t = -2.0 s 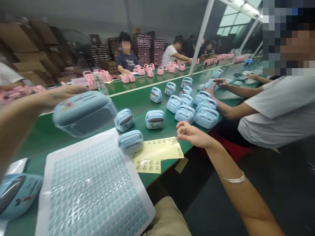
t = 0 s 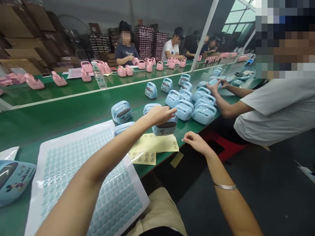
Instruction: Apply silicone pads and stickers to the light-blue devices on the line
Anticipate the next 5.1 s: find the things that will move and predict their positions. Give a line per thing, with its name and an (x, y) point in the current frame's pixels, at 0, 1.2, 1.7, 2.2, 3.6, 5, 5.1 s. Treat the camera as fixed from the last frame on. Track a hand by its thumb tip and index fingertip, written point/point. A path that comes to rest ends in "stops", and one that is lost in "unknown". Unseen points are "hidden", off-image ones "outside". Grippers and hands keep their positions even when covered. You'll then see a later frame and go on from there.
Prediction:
light-blue device with handle: (151, 90) (151, 90) (151, 90) (151, 90) (141, 90) (124, 63) (122, 63)
small sticker: hidden hidden hidden hidden (175, 137) (140, 62) (135, 56)
left hand: (174, 117)/(173, 113) (171, 147)/(172, 140) (172, 149)/(173, 140) (172, 149)/(173, 140) (141, 90)/(142, 84) (126, 45)/(130, 55) (127, 40)/(131, 57)
right hand: (182, 137)/(184, 140) (176, 140)/(177, 142) (176, 140)/(178, 142) (177, 141)/(178, 143) (174, 134)/(179, 139) unknown

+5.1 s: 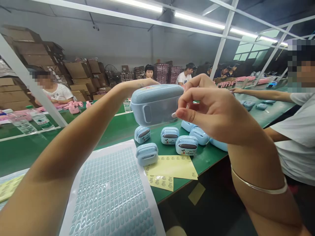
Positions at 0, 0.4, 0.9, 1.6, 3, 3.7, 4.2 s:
light-blue device with handle: (157, 105) (155, 109) (158, 118) (159, 124) stops
left hand: (160, 92)/(161, 99) (161, 99)/(162, 104) unknown
right hand: (172, 112)/(177, 116) (168, 112)/(174, 115) (200, 125)/(199, 129) (194, 166)/(196, 168) (196, 174)/(201, 176) (195, 173)/(198, 175) (197, 168)/(204, 173)

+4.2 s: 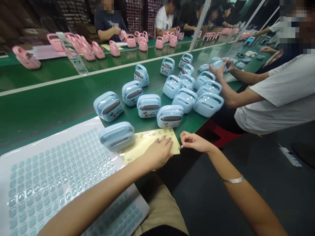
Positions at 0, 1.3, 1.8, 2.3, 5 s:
light-blue device with handle: (141, 75) (123, 51) (93, 62) (69, 72) (144, 82)
yellow sticker sheet: (148, 144) (148, 144) (148, 144) (148, 144) (155, 144)
left hand: (173, 154)/(171, 143) (108, 41)/(116, 37) (54, 34)/(91, 47) outside/(34, 34) outside
right hand: (181, 145)/(186, 147) (178, 138)/(184, 142) unknown

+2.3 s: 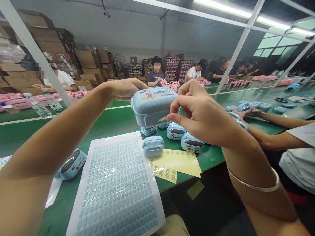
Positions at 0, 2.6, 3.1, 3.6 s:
light-blue device with handle: (154, 106) (180, 113) (180, 113) hidden
yellow sticker sheet: (177, 162) (178, 161) (186, 184) (152, 174)
left hand: (147, 97)/(150, 95) (130, 192)/(133, 182) (186, 190)/(189, 187) (136, 200)/(144, 188)
right hand: (165, 118)/(173, 118) (191, 171)/(190, 172) (204, 169)/(207, 172) (152, 207)/(145, 201)

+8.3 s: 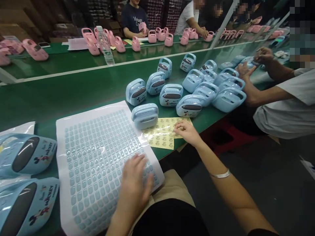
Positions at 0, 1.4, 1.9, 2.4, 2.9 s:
white sheet of blue silicone pads: (101, 164) (108, 156) (107, 156) (107, 157) (106, 153)
right hand: (174, 129)/(176, 131) (159, 153)/(155, 151) (154, 175)/(148, 171) (156, 173)/(151, 165) (149, 156)/(145, 152)

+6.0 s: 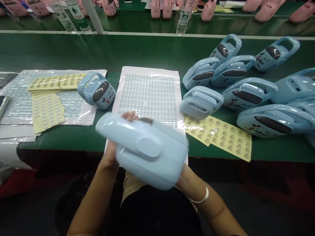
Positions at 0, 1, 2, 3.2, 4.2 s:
light-blue device with handle: hidden (156, 149) (151, 151) (133, 42) (133, 42)
light-blue device with handle: (97, 91) (97, 91) (97, 91) (97, 91) (157, 149)
right hand: (170, 129)/(134, 135) (193, 161)/(194, 154) (177, 171)/(171, 151) (179, 152)/(173, 151) (187, 161)/(185, 158)

